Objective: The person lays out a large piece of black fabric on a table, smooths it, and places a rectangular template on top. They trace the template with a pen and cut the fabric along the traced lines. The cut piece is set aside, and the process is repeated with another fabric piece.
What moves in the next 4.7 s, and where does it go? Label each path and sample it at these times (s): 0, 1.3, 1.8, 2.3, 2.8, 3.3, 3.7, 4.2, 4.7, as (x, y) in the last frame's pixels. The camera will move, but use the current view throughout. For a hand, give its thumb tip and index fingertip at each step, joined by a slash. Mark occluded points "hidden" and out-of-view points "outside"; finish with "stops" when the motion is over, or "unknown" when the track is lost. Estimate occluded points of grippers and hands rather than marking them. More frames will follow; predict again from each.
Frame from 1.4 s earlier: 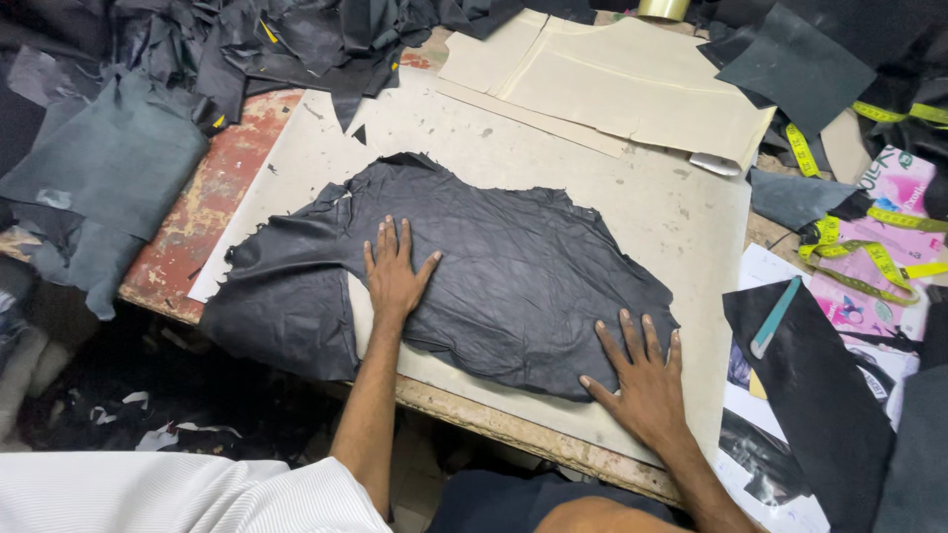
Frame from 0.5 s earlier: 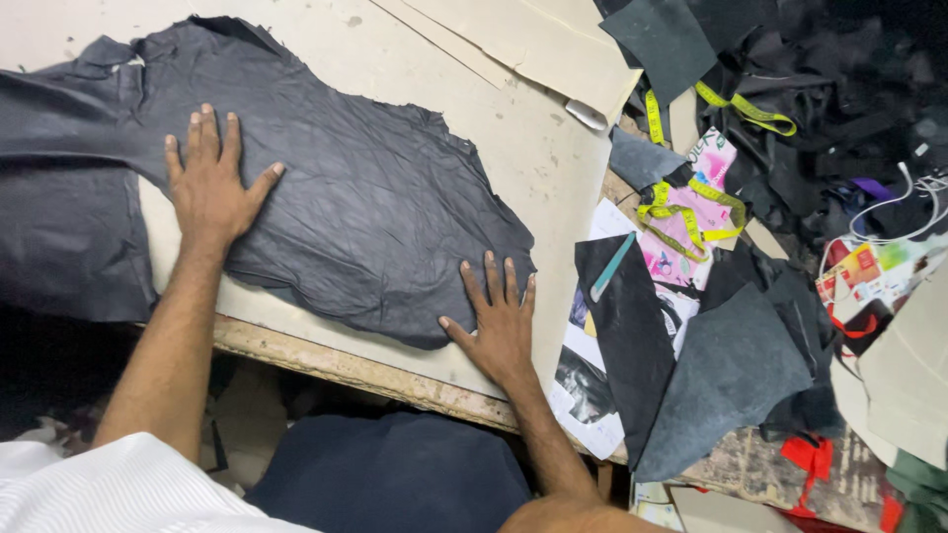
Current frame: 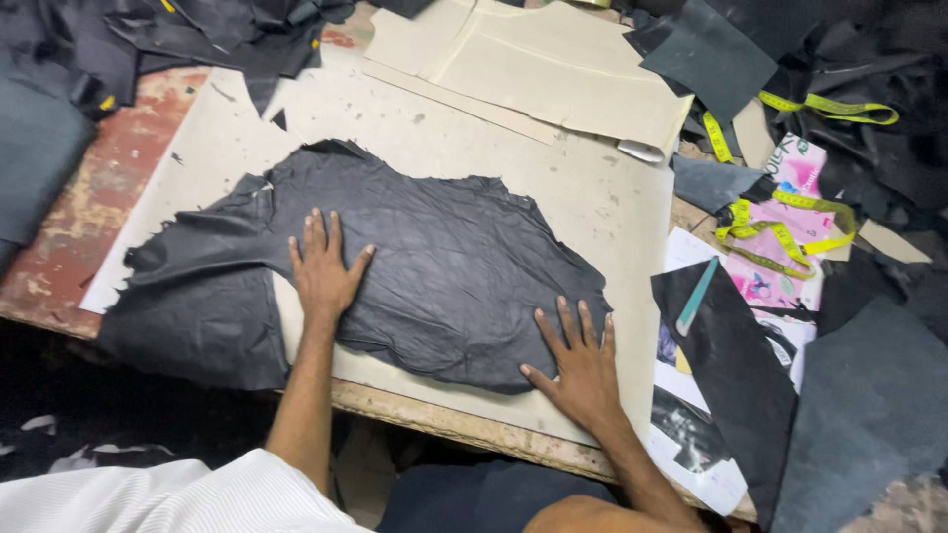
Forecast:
wide black leather hide: (378, 274) (466, 330) (358, 241) (322, 208) (362, 233) (376, 248) (379, 258) (376, 264) (387, 264)
left hand: (370, 248)/(328, 213) (560, 387)/(550, 334) (406, 310)/(351, 267) (404, 338)/(342, 289) (374, 379)/(381, 364) (364, 372)/(370, 356) (354, 387)/(369, 371) (403, 332)/(413, 325) (402, 390)/(402, 308)
right hand: (521, 370)/(538, 313) (577, 369)/(588, 335) (425, 339)/(422, 287) (383, 248)/(372, 217) (408, 343)/(418, 295) (485, 358)/(521, 314) (483, 358)/(517, 310) (412, 341)/(451, 299) (511, 298)/(538, 257)

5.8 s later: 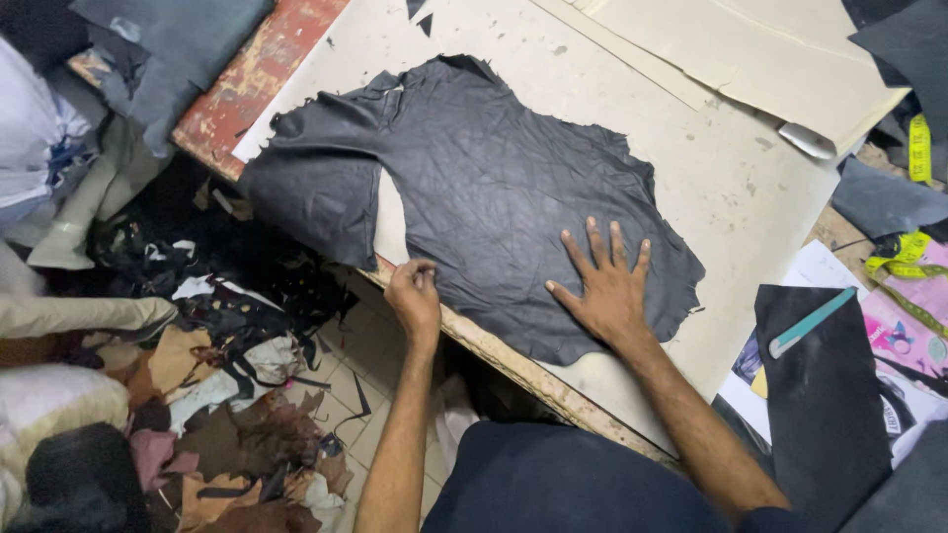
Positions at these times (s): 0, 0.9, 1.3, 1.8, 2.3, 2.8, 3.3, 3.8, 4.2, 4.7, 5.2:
wide black leather hide: (481, 207) (471, 188) stops
grey rectangular suede template: (911, 496) (911, 496) outside outside (554, 274) (547, 267) (547, 261) (533, 251) (547, 235) (523, 218) (519, 223)
left hand: (430, 271)/(428, 261) (418, 297)/(397, 254) (443, 278)/(423, 237) (438, 291)/(411, 245) (431, 292)/(408, 246) (409, 296)/(406, 256) (452, 246)/(453, 205) (425, 225)/(404, 198) (455, 221)/(469, 188) (437, 213)/(432, 177) (422, 253)/(430, 208)
right hand: (552, 286)/(570, 233) (706, 433)/(708, 409) outside outside (507, 303)/(513, 264) (506, 307)/(526, 256) (514, 310)/(536, 259) (515, 303)/(531, 257) (535, 314)/(549, 261) (524, 308)/(549, 258) (522, 312)/(546, 260)

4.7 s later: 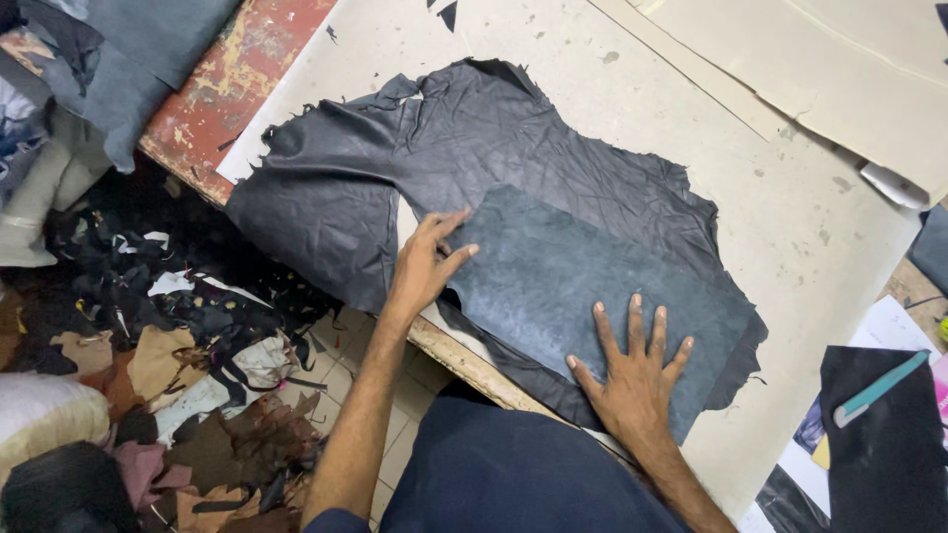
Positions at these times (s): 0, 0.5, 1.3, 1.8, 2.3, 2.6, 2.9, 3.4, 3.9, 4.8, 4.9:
wide black leather hide: (496, 170) (496, 170) (496, 170) (496, 170) (496, 170) (496, 170) (496, 170) (496, 170) (496, 170) (534, 232) (535, 237)
grey rectangular suede template: (600, 296) (598, 306) outside outside outside outside outside outside outside hidden hidden
left hand: (472, 254)/(467, 213) (455, 299)/(463, 248) (450, 293)/(446, 258) (551, 497)/(546, 475) unknown
right hand: (570, 361)/(598, 306) (568, 366)/(595, 309) outside (874, 456)/(879, 442) (724, 428)/(727, 406) (727, 427)/(728, 406) (727, 424)/(729, 404) (722, 420)/(724, 399) (720, 434)/(722, 409) (637, 396)/(631, 375) (623, 401)/(615, 383)

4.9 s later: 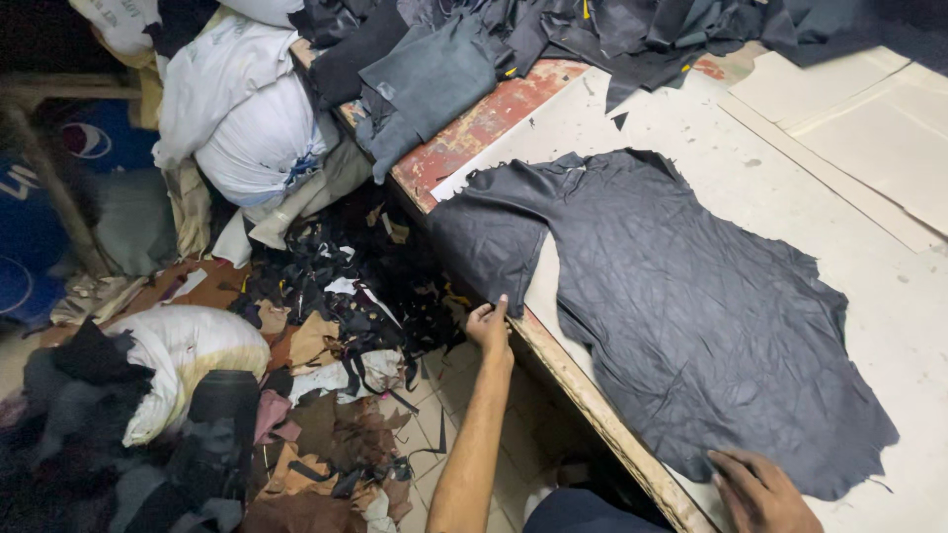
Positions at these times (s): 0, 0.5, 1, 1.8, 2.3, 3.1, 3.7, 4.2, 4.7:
wide black leather hide: (659, 303) (648, 282) (641, 267) (629, 280) (643, 282) (593, 8) (578, 38) stops
long black leather hide with grey back: (430, 86) (430, 86) (430, 86) (430, 86) (430, 86) (436, 80) (464, 76) (600, 189) (642, 252)
left hand: (503, 288)/(491, 296) (505, 331)/(497, 328) (462, 290)/(461, 288) (484, 235)/(487, 234) (613, 208)/(605, 182) (398, 107)/(387, 95) (438, 100)/(435, 99) (428, 138)/(442, 110) (535, 193)/(513, 179)
right hand: (721, 483)/(715, 457) (580, 376)/(576, 344) (485, 229)/(489, 189) (736, 375)/(792, 367) (714, 328)/(719, 325) (590, 32)/(612, 11) (458, 79)/(460, 92) (657, 198)/(677, 207) (658, 389)/(698, 368)

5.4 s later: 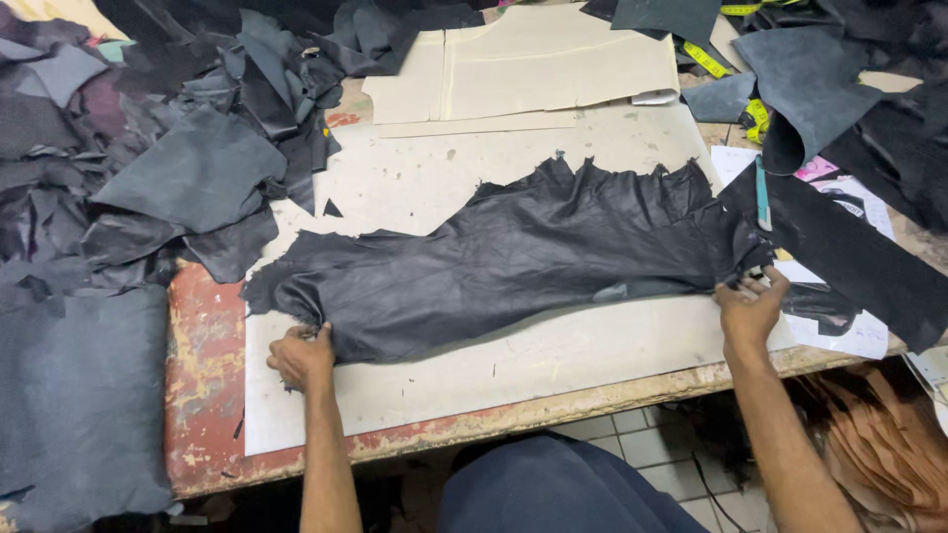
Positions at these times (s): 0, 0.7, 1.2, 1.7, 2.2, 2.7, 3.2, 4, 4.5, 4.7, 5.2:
long black leather hide with grey back: (511, 266) (495, 260) (479, 107) (489, 262) (486, 297) (502, 308) (511, 300) (496, 300) (482, 307) (485, 308) (493, 295)
left hand: (330, 328)/(309, 332) (308, 310)/(308, 305) (212, 137)/(222, 143) (302, 305)/(291, 303) (298, 343)/(286, 350) (300, 361)/(289, 361) (303, 373)/(277, 373) (209, 353)/(195, 364) (447, 353)/(446, 309) (477, 315)/(482, 269) (568, 304)/(571, 259)
right hand: (717, 281)/(765, 257) (742, 303)/(725, 273) (890, 85)/(884, 76) (801, 301)/(765, 268) (791, 357)/(764, 313) (794, 378)/(776, 313) (718, 358)/(708, 315) (427, 356)/(439, 298) (613, 266)/(625, 228) (618, 271)/(642, 234) (623, 259)/(632, 242)

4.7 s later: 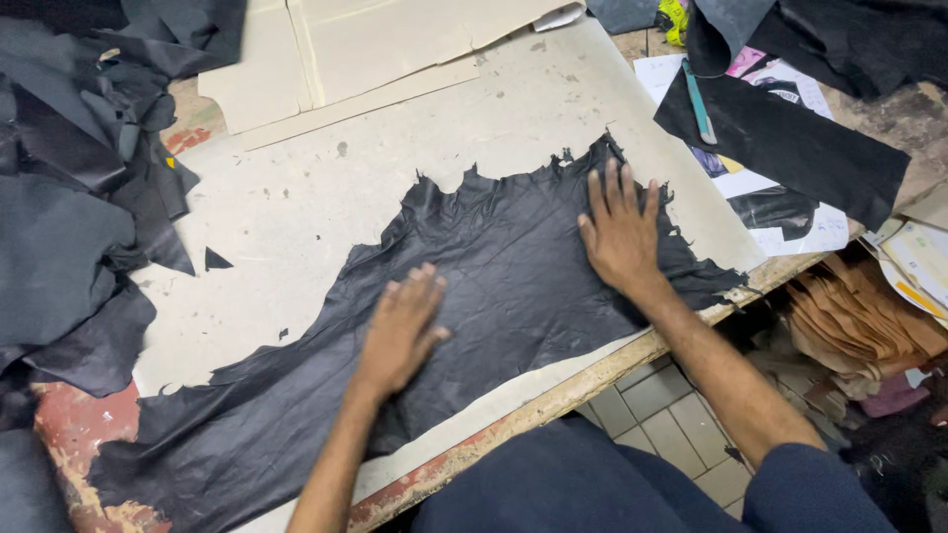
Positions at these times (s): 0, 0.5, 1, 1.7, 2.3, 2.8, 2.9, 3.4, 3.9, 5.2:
grey rectangular suede template: (729, 30) (729, 30) (729, 30) (729, 30) (729, 30) (729, 30) (729, 30) (729, 30) (729, 30) outside
long black leather hide with grey back: (444, 326) (447, 313) (454, 297) (449, 301) (456, 299) (455, 296) (452, 296) (459, 295) (461, 281) (470, 302)
left hand: (436, 326)/(426, 273) (533, 280)/(521, 229) (646, 295)/(655, 238) (612, 267)/(622, 223) (552, 187)/(540, 169) (554, 180)/(546, 166) (550, 179)/(547, 169) (551, 171)/(557, 157) (597, 273)/(617, 226) (744, 227)/(703, 175)
right hand: (573, 226)/(588, 178) (578, 215)/(581, 191) (594, 158)/(595, 150) (578, 143)/(592, 105) (623, 269)/(662, 233) (544, 304)/(526, 261) (558, 271)/(540, 229) (497, 284)/(521, 225) (407, 442)/(368, 379) outside

